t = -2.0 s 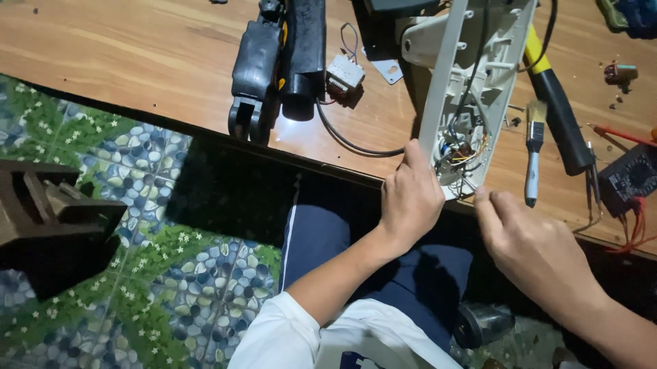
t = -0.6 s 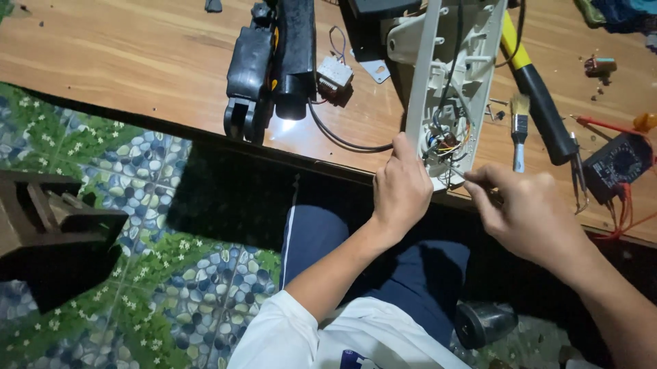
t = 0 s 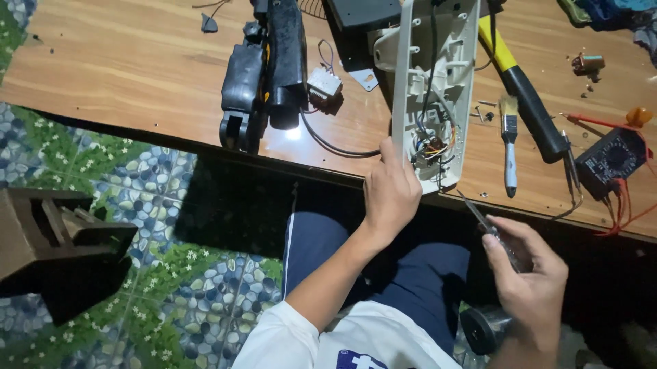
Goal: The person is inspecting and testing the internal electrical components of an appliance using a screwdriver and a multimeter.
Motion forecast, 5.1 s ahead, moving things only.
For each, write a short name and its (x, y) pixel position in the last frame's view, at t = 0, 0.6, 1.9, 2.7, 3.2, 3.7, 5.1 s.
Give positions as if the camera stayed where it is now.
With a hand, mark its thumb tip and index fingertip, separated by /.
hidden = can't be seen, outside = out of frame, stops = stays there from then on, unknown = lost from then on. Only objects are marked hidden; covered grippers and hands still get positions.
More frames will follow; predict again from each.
clear-handled screwdriver: (491, 229) (495, 212) (489, 181) (469, 189) (469, 184) (459, 176) (487, 193)
right hand: (485, 239)/(489, 218) (486, 218)/(496, 204) (484, 191)/(487, 175) (471, 205)/(470, 186) (490, 200)/(463, 187) (488, 198)/(466, 175) (477, 197)/(472, 191)

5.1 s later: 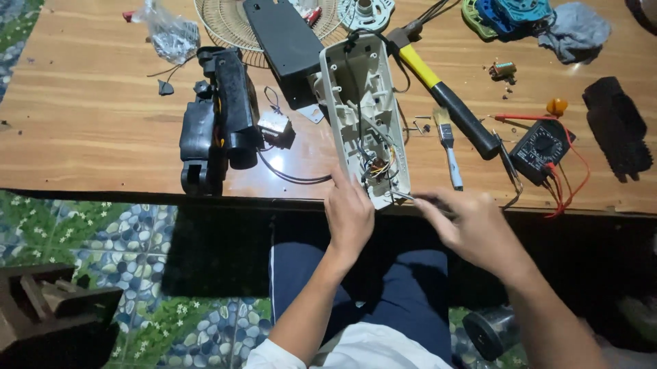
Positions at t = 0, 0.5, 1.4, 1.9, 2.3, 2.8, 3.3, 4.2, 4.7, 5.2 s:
clear-handled screwdriver: (423, 200) (467, 149) (473, 154) stops
small paintbrush: (449, 148) (449, 148) (460, 138) (411, 187) (403, 202) (417, 206) (411, 206) (408, 223) (410, 224) (414, 221)
right hand: (417, 205)/(413, 200) (467, 159)/(470, 146) (470, 161)/(474, 156) (418, 198)/(431, 192) (408, 225)/(405, 209) (420, 220)/(423, 206) (411, 220)/(408, 207) (412, 232)/(406, 226) (411, 232)/(405, 223) (420, 232)/(413, 222)

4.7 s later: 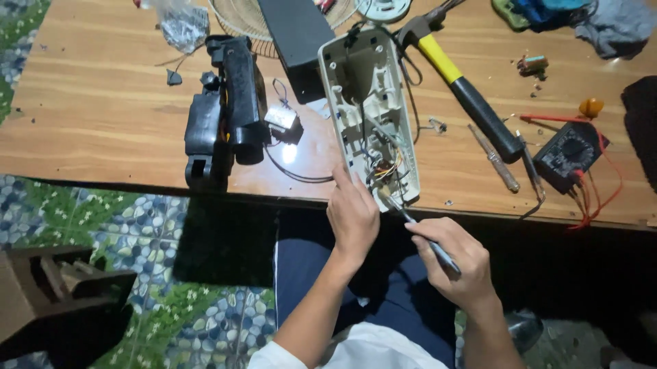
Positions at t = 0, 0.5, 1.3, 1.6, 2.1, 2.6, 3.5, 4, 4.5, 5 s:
small paintbrush: (417, 229) (422, 226) (455, 220) (461, 161) (464, 147) stops
red multimeter probe: (544, 118) (544, 118) (544, 118) (544, 118) (544, 118) (551, 113) (524, 168) (512, 217) (429, 234) (408, 221)
black multimeter probe: (528, 159) (528, 159) (528, 159) (528, 159) (528, 159) (528, 159) (525, 154) (471, 181) (404, 214) (370, 213)
left hand: (357, 175)/(348, 164) (360, 178)/(345, 165) (342, 225)/(345, 223) (315, 235)/(309, 239) (311, 244)/(289, 235) (315, 247)/(293, 235) (310, 250)/(287, 237) (344, 263)/(320, 243) (419, 234)/(417, 229) (384, 214)/(387, 210)
right hand: (416, 240)/(411, 229) (426, 239)/(419, 228) (456, 229)/(453, 222) (462, 184)/(466, 162) (554, 152)/(561, 132) (565, 119)/(573, 115) (532, 183)/(536, 181) (510, 235)/(510, 220) (433, 250)/(425, 234) (406, 233)/(397, 213)

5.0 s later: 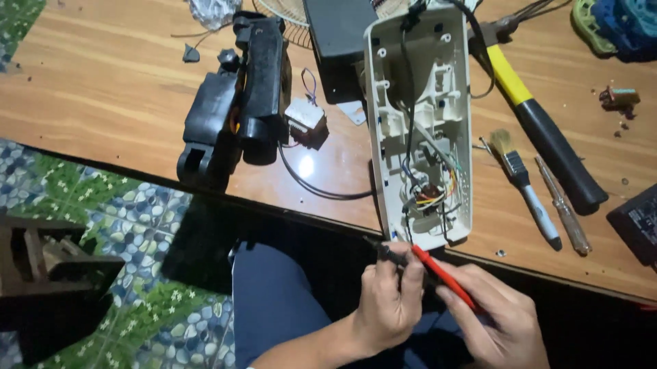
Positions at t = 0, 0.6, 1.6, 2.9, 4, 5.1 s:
red multimeter probe: (443, 277) (467, 311) (520, 303) (469, 295) (442, 259) (482, 275)
black multimeter probe: (395, 257) (378, 261) (397, 274) (455, 290) (414, 279) (435, 281)
left hand: (415, 263)/(418, 257) (384, 253)/(395, 261) (395, 252)/(406, 267) (436, 296)/(445, 256) (382, 268)/(399, 289) (406, 268)/(411, 296)
right hand: (440, 293)/(431, 263) (445, 307)/(440, 286) (495, 296)/(496, 277) (461, 287)/(462, 279) (445, 281)/(442, 268) (464, 270)/(463, 246)

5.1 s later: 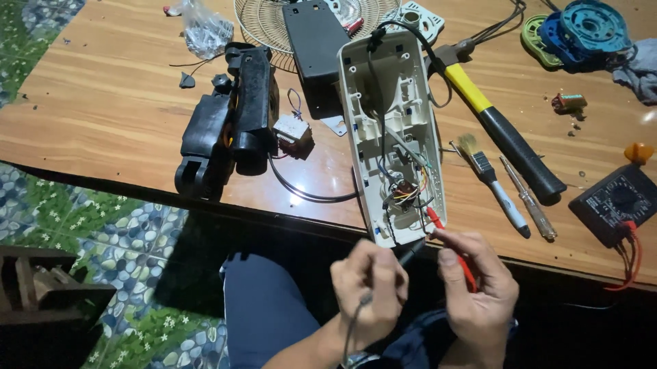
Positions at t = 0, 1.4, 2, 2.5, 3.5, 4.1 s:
red multimeter probe: (452, 248) (445, 204) (441, 199) stops
black multimeter probe: (410, 253) (389, 213) stops
left hand: (388, 250)/(394, 276) (375, 212)/(381, 232) stops
right hand: (441, 252)/(438, 231) (444, 202)/(453, 200) (445, 195)/(448, 198) stops

